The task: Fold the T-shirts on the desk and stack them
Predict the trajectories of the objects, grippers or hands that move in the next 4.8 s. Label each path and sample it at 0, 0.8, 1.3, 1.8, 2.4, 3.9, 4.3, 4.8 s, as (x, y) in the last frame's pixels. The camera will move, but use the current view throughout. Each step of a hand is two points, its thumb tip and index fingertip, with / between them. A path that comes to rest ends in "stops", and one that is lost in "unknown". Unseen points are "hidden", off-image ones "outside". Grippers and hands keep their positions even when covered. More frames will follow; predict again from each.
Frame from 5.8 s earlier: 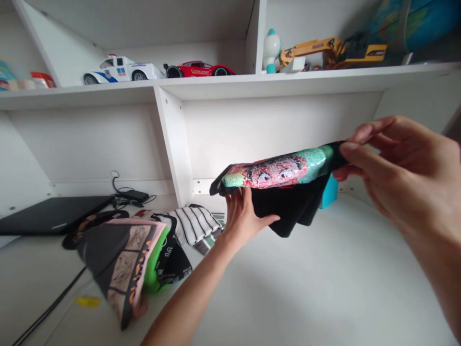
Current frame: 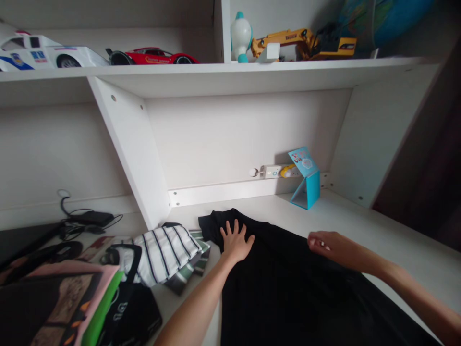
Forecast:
black T-shirt with colorful print: (288, 286) (285, 274) (288, 278) (287, 278) (285, 277) (282, 281) (296, 279) (298, 281)
right hand: (309, 250)/(310, 255) (282, 215)/(281, 202) (265, 242)/(264, 228) unknown

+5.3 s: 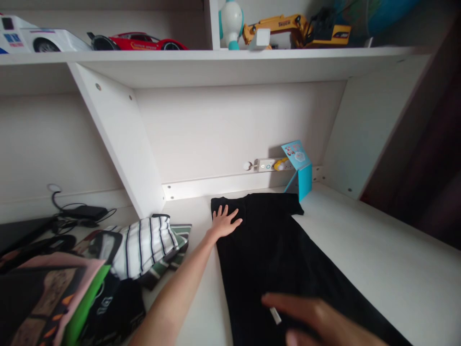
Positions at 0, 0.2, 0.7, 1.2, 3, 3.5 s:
black T-shirt with colorful print: (277, 269) (276, 268) (273, 265) (270, 268) (263, 277) (256, 260)
left hand: (242, 220)/(238, 210) (241, 220)/(238, 210) (238, 215)/(238, 206) (231, 210)/(233, 204) (229, 210)/(228, 200) (231, 217)/(232, 209)
right hand: (289, 279)/(275, 259) (299, 208)/(301, 213) (287, 194)/(290, 194) (252, 193)/(249, 194) (332, 320)/(313, 313) (251, 197)/(255, 197)

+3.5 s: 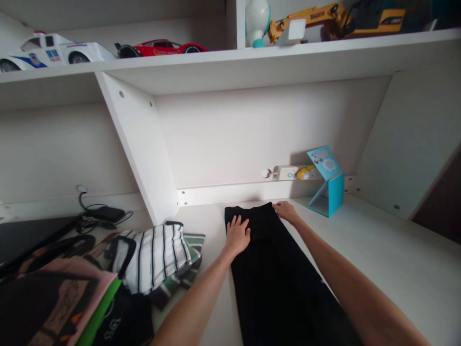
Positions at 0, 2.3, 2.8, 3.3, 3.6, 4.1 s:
black T-shirt with colorful print: (277, 284) hidden (292, 311) (290, 303) (301, 244) (292, 321)

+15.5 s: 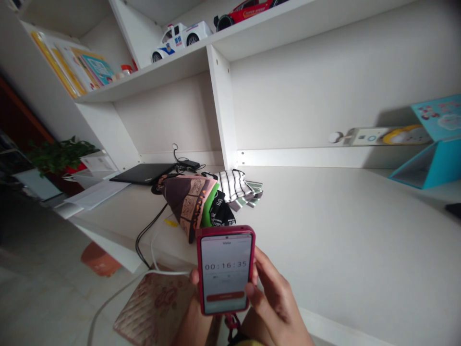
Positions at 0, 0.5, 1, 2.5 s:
right hand: (250, 288)/(247, 247) (256, 288)/(251, 251) (262, 268)/(247, 242) (247, 265)/(246, 254)

